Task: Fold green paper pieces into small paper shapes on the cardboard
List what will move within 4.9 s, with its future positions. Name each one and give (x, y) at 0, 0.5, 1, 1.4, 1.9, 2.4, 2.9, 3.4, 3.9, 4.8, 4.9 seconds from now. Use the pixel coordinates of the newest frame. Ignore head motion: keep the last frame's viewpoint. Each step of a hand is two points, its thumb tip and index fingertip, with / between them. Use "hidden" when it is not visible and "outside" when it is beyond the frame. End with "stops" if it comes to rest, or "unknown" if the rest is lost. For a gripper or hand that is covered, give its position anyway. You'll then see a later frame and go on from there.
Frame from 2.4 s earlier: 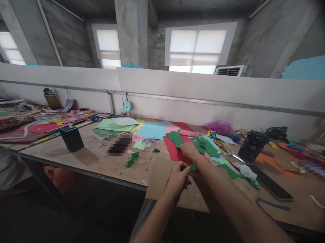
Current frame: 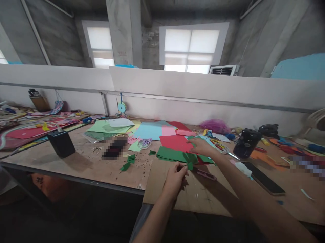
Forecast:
green paper sheet: (178, 156) (178, 156) (176, 155) (181, 157) (179, 156) (177, 153) (180, 153) (184, 152) (185, 151) (180, 151) (180, 151)
small folded green paper shape: (190, 166) (186, 161) (152, 151) stops
pink-handled snips: (205, 174) (205, 174) (205, 174) (205, 174) (201, 177) (207, 175) (209, 174) (211, 166) (213, 164) stops
left hand: (188, 167)/(186, 170) (185, 160)/(182, 165) (151, 149)/(149, 151) (174, 146)/(171, 143) (185, 156)/(187, 160) (186, 161)/(186, 158) (187, 161)/(188, 158) (192, 165)/(194, 164) (196, 168)/(197, 168) (190, 164)/(189, 161) (190, 164)/(189, 161)
right hand: (191, 151)/(187, 143) (201, 187)/(194, 171) (197, 165)/(190, 157) (194, 161)/(191, 161) (198, 168)/(192, 168) (198, 174)/(193, 166) (200, 171)/(198, 173) (201, 167)/(201, 168) stops

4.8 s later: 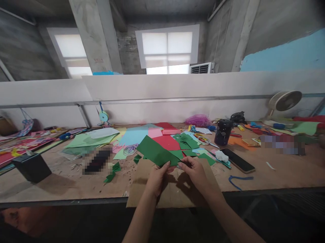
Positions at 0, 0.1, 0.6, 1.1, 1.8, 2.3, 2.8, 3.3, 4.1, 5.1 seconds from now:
green paper sheet: (157, 152) (157, 152) (156, 152) (155, 152) (159, 153) (160, 154) (158, 154) (166, 154) (179, 157) (182, 172)
left hand: (170, 163)/(171, 159) (170, 162)/(171, 160) (170, 162)/(171, 159) (169, 161)/(170, 158) (172, 162)/(175, 164) (175, 161)/(175, 168) (174, 162)/(175, 169) (178, 165)/(177, 175) (175, 164)/(175, 168) (174, 167)/(173, 172)
right hand: (180, 163)/(180, 165) (180, 163)/(181, 165) (180, 164)/(181, 166) (180, 163)/(181, 166) (181, 164)/(181, 168) (176, 167)/(173, 167) (181, 162)/(182, 164) (181, 163)/(183, 164) (181, 164)/(179, 163) (186, 163)/(183, 165)

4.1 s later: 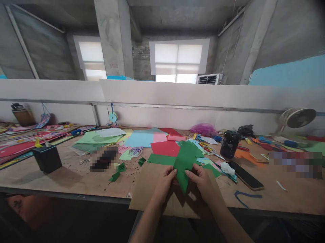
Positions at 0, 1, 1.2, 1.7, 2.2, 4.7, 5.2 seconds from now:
green paper sheet: (185, 163) (187, 179) (187, 179) (188, 180) (185, 179) (192, 169) (192, 170)
pink-handled snips: hidden (189, 164) (189, 164) (190, 165) (191, 163) (207, 165) (207, 165)
right hand: (187, 171)/(185, 169) (192, 171)/(188, 173) (191, 171)/(189, 173) (192, 171)/(189, 176) (190, 168)/(186, 163) (183, 172)/(182, 166) unknown

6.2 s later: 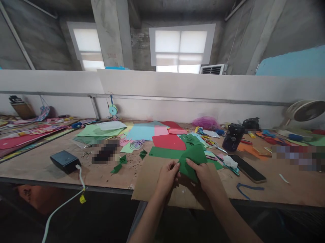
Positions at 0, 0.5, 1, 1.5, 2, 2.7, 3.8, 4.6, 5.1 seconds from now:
green paper sheet: (192, 162) (192, 161) (192, 162) (191, 162) (191, 165) (191, 164) (189, 170) (187, 158) (181, 151)
left hand: (181, 163)/(179, 169) (180, 162)/(179, 171) (180, 163)/(178, 171) (182, 164)/(180, 171) (182, 165)/(179, 173) (182, 166)/(179, 173) (184, 170)/(184, 175) (179, 164)/(178, 170) (177, 160)/(175, 167)
right hand: (188, 160)/(185, 160) (189, 159)/(185, 158) (189, 159)/(186, 162) (188, 159)/(185, 159) (185, 164)/(184, 160) (190, 157)/(189, 151) (187, 165)/(182, 165) (198, 141)/(198, 142) (182, 158)/(184, 161)

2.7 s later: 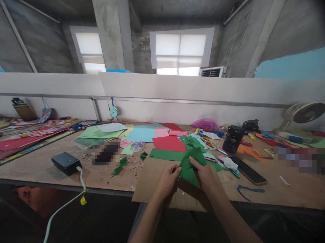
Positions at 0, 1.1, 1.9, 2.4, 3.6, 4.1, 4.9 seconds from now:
green paper sheet: (191, 166) (189, 172) (188, 160) (181, 153) (187, 152) (194, 161) (185, 158)
left hand: (182, 168)/(180, 175) (184, 172)/(184, 177) (179, 165)/(178, 172) (177, 162)/(176, 169) (174, 160)/(180, 171) (180, 166)/(181, 172) (179, 165)/(179, 164)
right hand: (190, 158)/(189, 153) (187, 167)/(182, 167) (199, 143)/(198, 144) (183, 160)/(185, 163) (188, 158)/(188, 159) (189, 158)/(183, 158) (185, 163)/(188, 164)

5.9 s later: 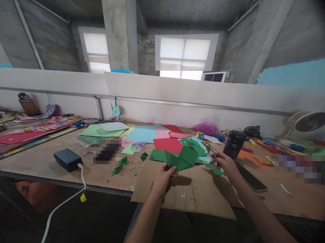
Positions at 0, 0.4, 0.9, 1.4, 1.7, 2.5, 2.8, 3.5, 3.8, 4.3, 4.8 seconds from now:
pink-handled snips: (210, 166) (211, 170) (207, 173) (204, 173) (203, 173) (202, 172) (202, 172) (199, 171) stops

